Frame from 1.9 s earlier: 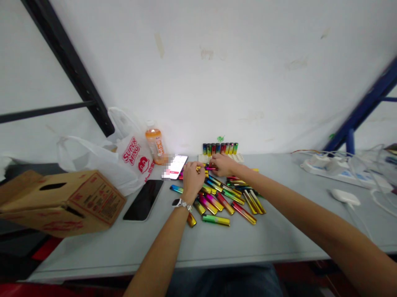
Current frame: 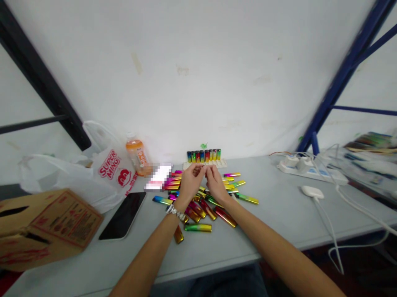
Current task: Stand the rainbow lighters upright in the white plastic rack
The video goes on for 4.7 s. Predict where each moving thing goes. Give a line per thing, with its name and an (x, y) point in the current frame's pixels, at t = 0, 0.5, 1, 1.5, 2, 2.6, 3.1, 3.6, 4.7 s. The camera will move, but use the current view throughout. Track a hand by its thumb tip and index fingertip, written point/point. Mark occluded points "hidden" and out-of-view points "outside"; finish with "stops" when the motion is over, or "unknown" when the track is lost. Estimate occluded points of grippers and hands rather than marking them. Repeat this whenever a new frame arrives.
pink and gold lighter: (205, 169) (210, 156) (213, 157) (214, 157) (208, 157) stops
left hand: (206, 167)/(206, 167) (212, 155)/(214, 153) (215, 154)/(217, 156) (213, 153)/(214, 156) (207, 158)/(210, 156) (211, 174)/(215, 174) (212, 175)/(215, 174) (209, 159)/(212, 159) (213, 175)/(216, 175)
right hand: (207, 167)/(205, 171) (228, 165)/(227, 165) (231, 169)/(229, 168) (226, 178)/(221, 175) (216, 171)/(217, 171) (220, 162)/(219, 175) (221, 166)/(219, 177) (222, 165)/(221, 176) (224, 161)/(219, 175)

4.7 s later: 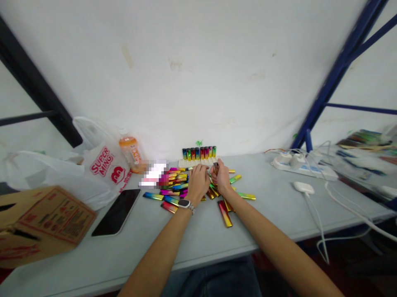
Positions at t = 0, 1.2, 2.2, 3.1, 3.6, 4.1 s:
rainbow metallic lighter: (216, 168) (212, 151) (211, 152) (205, 153) stops
left hand: (206, 172)/(210, 172) (214, 149)/(216, 149) (212, 148)/(213, 148) (204, 190)/(204, 180) (200, 174)/(200, 172) (202, 177)/(203, 175)
right hand: (218, 158)/(212, 172) (227, 160)/(225, 161) (226, 168)/(224, 168) (204, 179)/(206, 169) (206, 170)/(208, 170) (208, 155)/(207, 162)

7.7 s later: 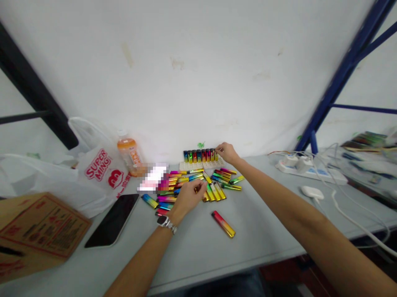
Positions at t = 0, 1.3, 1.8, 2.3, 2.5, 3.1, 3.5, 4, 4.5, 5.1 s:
blue and gold lighter: (221, 175) (207, 163) (206, 179) (205, 178) (206, 179) (205, 175) (198, 158) (194, 158) stops
left hand: (208, 184)/(204, 194) (201, 179)/(199, 189) (202, 182)/(199, 193) (202, 181)/(199, 192) (202, 182)/(199, 193) (202, 181)/(199, 193) (205, 184)/(200, 196) stops
right hand: (217, 151)/(214, 151) (203, 161)/(203, 165) (203, 172)/(206, 184) (202, 173)/(206, 185) (203, 172)/(205, 183) (200, 172)/(201, 175) (196, 157)/(195, 155) (193, 158)/(191, 156) (194, 162)/(193, 151) (204, 173)/(209, 176)

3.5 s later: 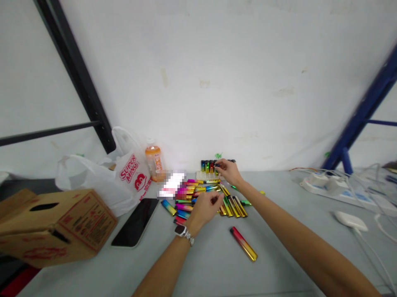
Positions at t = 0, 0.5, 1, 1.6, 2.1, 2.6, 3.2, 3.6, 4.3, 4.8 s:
rainbow metallic lighter: hidden hidden hidden (223, 183) (232, 185) (237, 188) (235, 187) (236, 186) (218, 166) (217, 168)
right hand: (216, 167)/(215, 165) (212, 167)/(210, 165) (213, 172)/(212, 160) (221, 184)/(227, 187) (227, 178)/(225, 182) (230, 180)/(232, 193) (228, 180)/(232, 195) (228, 181)/(226, 184) (218, 166)/(217, 164) (217, 167)/(215, 164)

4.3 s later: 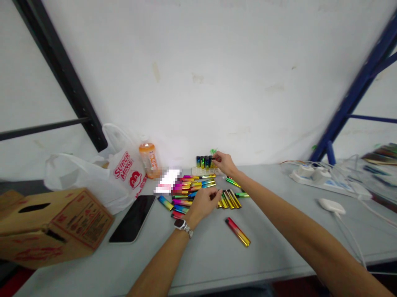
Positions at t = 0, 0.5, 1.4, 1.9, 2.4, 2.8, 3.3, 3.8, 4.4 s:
green and gold lighter: (232, 182) (232, 182) (231, 181) (225, 169) (228, 176) (230, 182) (228, 182) stops
left hand: (223, 191)/(218, 203) (222, 191)/(218, 203) (224, 191)/(219, 202) (222, 190)/(218, 201) (221, 190)/(217, 201) (221, 190)/(217, 201) (221, 189)/(216, 201) (218, 180)/(213, 174) (211, 176)/(211, 181)
right hand: (213, 161)/(212, 159) (212, 162)/(210, 160) (229, 183)/(232, 180) (219, 166)/(219, 172) unknown

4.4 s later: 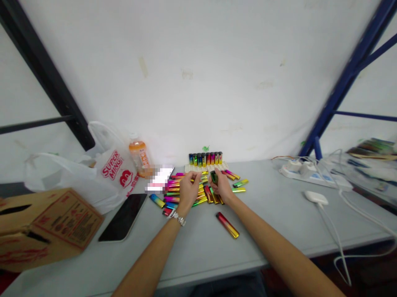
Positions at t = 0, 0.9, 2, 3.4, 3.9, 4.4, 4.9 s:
green and gold lighter: (214, 177) (208, 159) (209, 160) (209, 160) (209, 160) (209, 160) hidden
red and gold lighter: (230, 176) (230, 176) (223, 173) (219, 176) (219, 176) (215, 171) (221, 157)
left hand: (201, 173)/(201, 178) (211, 182)/(208, 192) (212, 184)/(209, 194) (211, 184)/(208, 193) (211, 184)/(208, 191) (215, 174)/(214, 171) (218, 160)/(220, 158)
right hand: (214, 166)/(210, 181) (209, 159)/(208, 157) (221, 175)/(225, 175) (212, 171)/(214, 182) (213, 173)/(215, 182) unknown

